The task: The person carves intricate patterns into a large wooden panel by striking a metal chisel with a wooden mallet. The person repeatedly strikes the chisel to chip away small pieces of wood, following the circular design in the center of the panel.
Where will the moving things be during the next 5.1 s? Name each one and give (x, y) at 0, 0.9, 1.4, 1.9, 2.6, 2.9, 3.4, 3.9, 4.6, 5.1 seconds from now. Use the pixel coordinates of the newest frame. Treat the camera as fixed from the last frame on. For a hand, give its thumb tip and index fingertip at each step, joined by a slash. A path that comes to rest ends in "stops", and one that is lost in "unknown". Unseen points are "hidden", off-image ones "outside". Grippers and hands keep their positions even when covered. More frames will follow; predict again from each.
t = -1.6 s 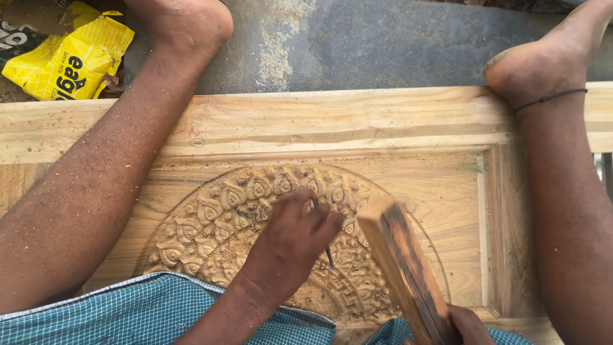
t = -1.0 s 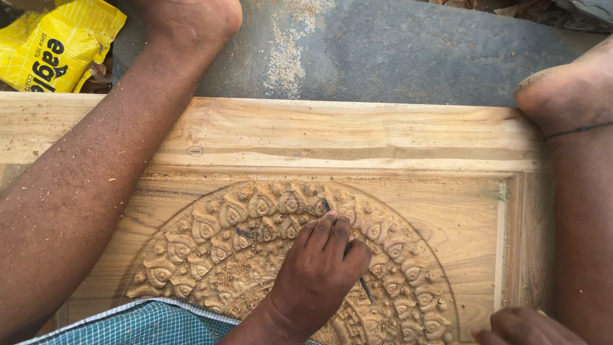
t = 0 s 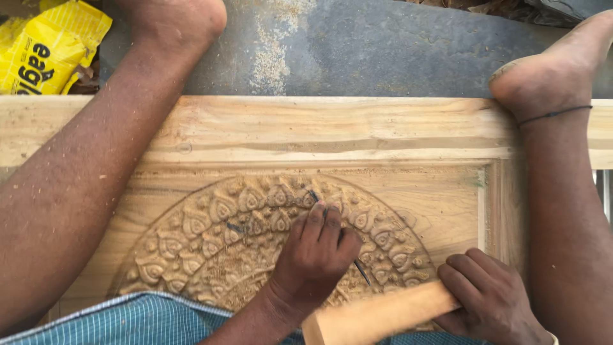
thin metal chisel: (341, 239) (319, 256) (346, 265) (349, 259) (374, 257) (375, 265) (394, 267) (386, 297) (393, 302) (392, 285)
wooden block mallet: (388, 314) outside (530, 339) (423, 254) (540, 299) (518, 299) (495, 314) outside (498, 334) (478, 292)
left hand: (346, 227)/(340, 234) (335, 276)/(332, 267) (346, 282)/(348, 270) (348, 276)/(352, 263) (350, 272)/(363, 262) (351, 280)/(372, 262) (369, 290)/(376, 284) (356, 298)/(354, 296) (361, 299)/(370, 300) (355, 282)/(382, 279)
right hand: (435, 300)/(441, 270) outside outside (492, 327)/(495, 268) (480, 305)/(501, 270) (462, 338)/(498, 303) outside/(469, 343) outside outside outside

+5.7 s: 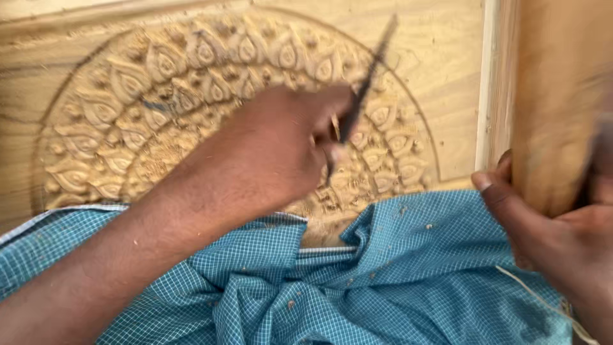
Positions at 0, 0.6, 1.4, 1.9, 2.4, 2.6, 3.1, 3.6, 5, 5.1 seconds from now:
thin metal chisel: (359, 100) (336, 130) (354, 110) (370, 132) (328, 122) (262, 182) (254, 224) (279, 198) (275, 153) (302, 155)
wooden block mallet: (560, 96) (556, 100) (520, 114) (544, 123) (498, 143) (464, 140) (236, 151) (284, 274) (473, 156) (443, 177)
left hand: (344, 152)/(342, 149) (327, 141)/(334, 128) (329, 140)/(343, 121) (332, 157)/(353, 141) (326, 145)/(323, 146) (281, 166)/(268, 172) (299, 195)/(291, 199) (301, 191)/(285, 202) (303, 170)/(295, 161) (316, 172)/(312, 163)
right hand: (478, 176)/(511, 154) (475, 210)/(513, 181) (478, 147)/(510, 104) (468, 181)/(492, 177) (440, 230)/(470, 201) (429, 236)/(456, 198) (413, 256)/(448, 164) (394, 230)/(325, 198) (428, 240)/(446, 205) (418, 262)/(433, 225)

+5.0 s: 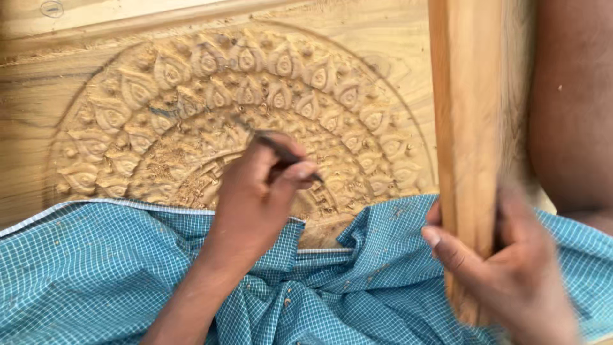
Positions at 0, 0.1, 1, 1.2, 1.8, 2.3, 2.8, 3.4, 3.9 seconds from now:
thin metal chisel: (280, 150) (305, 152) (331, 149) (338, 144) (363, 161) (378, 174) (260, 198) (279, 223) hidden
wooden block mallet: (467, 149) (444, 172) (399, 132) (416, 97) (444, 162) (456, 203) (546, 172) (204, 318) (178, 267)
left hand: (306, 166)/(298, 157) (318, 168)/(314, 160) (324, 159)/(333, 139) (329, 159)/(335, 149) (338, 179)/(362, 158) (338, 182)/(372, 173) (282, 183)/(273, 189) (302, 197)/(291, 201) (310, 210)/(295, 206)
right hand: (428, 231)/(445, 197) (422, 256)/(437, 220) (460, 212)/(483, 110) (470, 182)/(494, 93) (461, 248)/(492, 180) (446, 280)/(482, 235) (481, 263)/(506, 220) (368, 271)/(338, 198) (344, 227)/(302, 164)

